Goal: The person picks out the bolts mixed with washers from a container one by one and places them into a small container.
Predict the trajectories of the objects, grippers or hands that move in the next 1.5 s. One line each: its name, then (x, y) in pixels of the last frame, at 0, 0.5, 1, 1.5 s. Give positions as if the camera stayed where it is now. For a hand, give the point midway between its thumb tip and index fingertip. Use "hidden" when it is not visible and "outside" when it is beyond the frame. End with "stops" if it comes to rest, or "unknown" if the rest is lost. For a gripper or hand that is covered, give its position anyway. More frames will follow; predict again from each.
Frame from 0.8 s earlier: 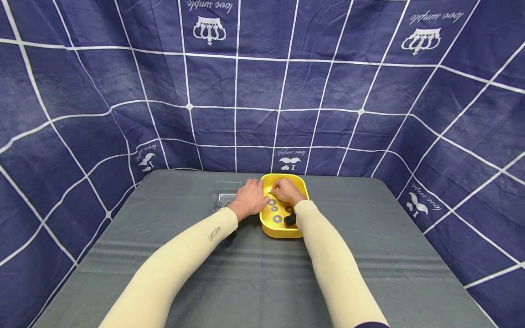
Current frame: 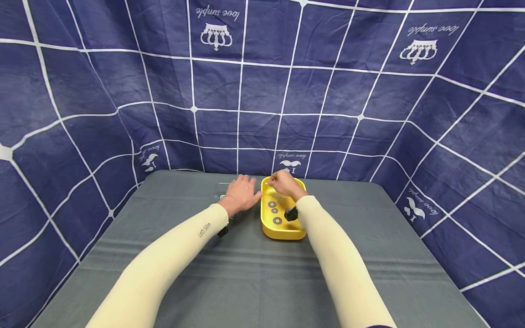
small silver bolt: (267, 183) (257, 178) (245, 180) (236, 184)
left hand: (253, 188) (240, 186) (227, 187) (217, 190)
right hand: (266, 185) (256, 180) (243, 182) (236, 185)

